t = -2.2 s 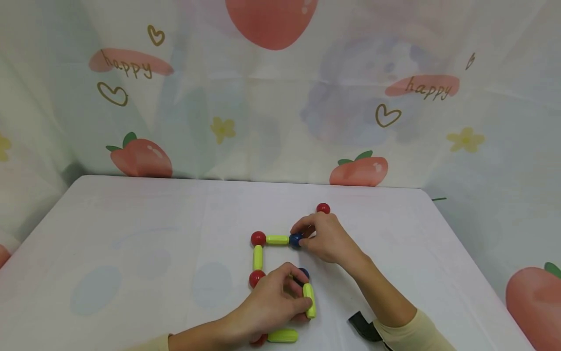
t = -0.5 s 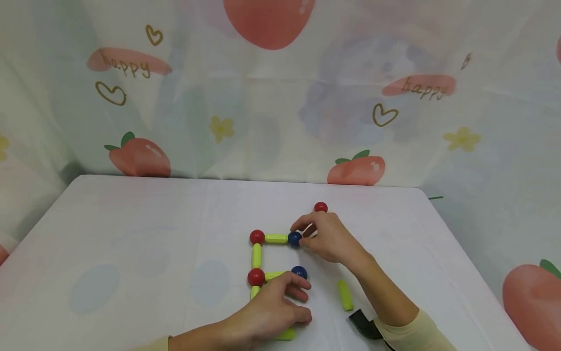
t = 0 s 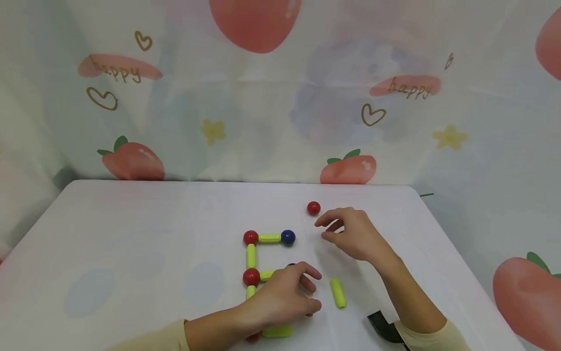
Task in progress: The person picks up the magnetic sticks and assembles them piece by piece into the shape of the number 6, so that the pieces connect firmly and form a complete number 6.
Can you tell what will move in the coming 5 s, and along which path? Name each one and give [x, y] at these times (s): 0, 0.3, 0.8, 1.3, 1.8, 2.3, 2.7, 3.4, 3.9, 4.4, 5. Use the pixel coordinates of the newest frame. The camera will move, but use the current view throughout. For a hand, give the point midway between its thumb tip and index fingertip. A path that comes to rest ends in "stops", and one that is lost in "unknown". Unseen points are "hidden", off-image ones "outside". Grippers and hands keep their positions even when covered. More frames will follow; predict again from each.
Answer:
yellow-green magnetic stick: [338, 293] [338, 293] [342, 291] [332, 302] [314, 308] [304, 293] [340, 292] [340, 292] [350, 295] [347, 292] [309, 296]
left hand: [332, 292] [349, 288] [351, 288] [343, 294] [322, 301] [310, 289] [315, 298] [354, 285] [360, 283] [357, 290] [319, 294]
right hand: [331, 230] [336, 226] [339, 225] [329, 230] [302, 232] [299, 236] [299, 235] [338, 226] [345, 226] [340, 227] [308, 233]

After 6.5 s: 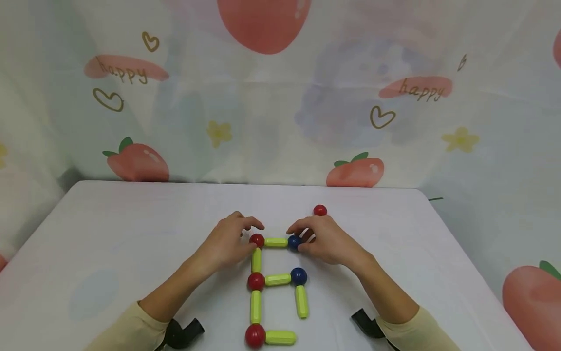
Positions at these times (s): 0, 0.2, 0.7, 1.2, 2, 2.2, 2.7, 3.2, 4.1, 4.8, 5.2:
red magnetic ball: [320, 211] [320, 211] [319, 209] [320, 228] [313, 309] [308, 322] [306, 327] [304, 328] stops
left hand: [271, 238] [270, 241] [271, 242] [270, 241] [271, 241] [271, 241] [271, 241] [269, 250] [274, 340] stops
right hand: [304, 242] [308, 234] [325, 212] [326, 228] [317, 312] [312, 325] [309, 332] [310, 322] [308, 298] stops

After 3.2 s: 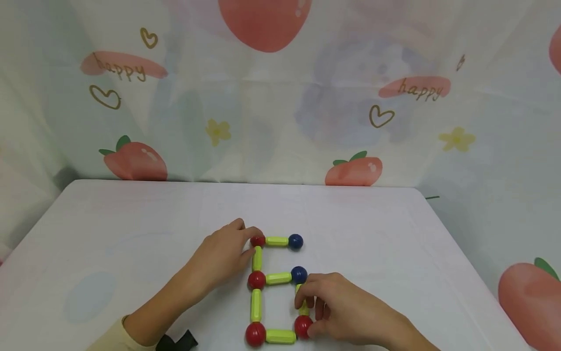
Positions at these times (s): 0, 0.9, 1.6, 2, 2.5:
yellow-green magnetic stick: [302, 300] [302, 300] [302, 299] [300, 297] [295, 288]
red magnetic ball: [304, 327] [304, 326] [305, 327] [302, 324] [298, 312]
magnetic stick and ball assembly: [267, 279] [268, 279] [267, 279] [266, 277] [264, 267]
left hand: [269, 249] [274, 339] [273, 339] [272, 337] [266, 325]
right hand: [311, 321] [308, 297] [309, 296] [307, 293] [303, 283]

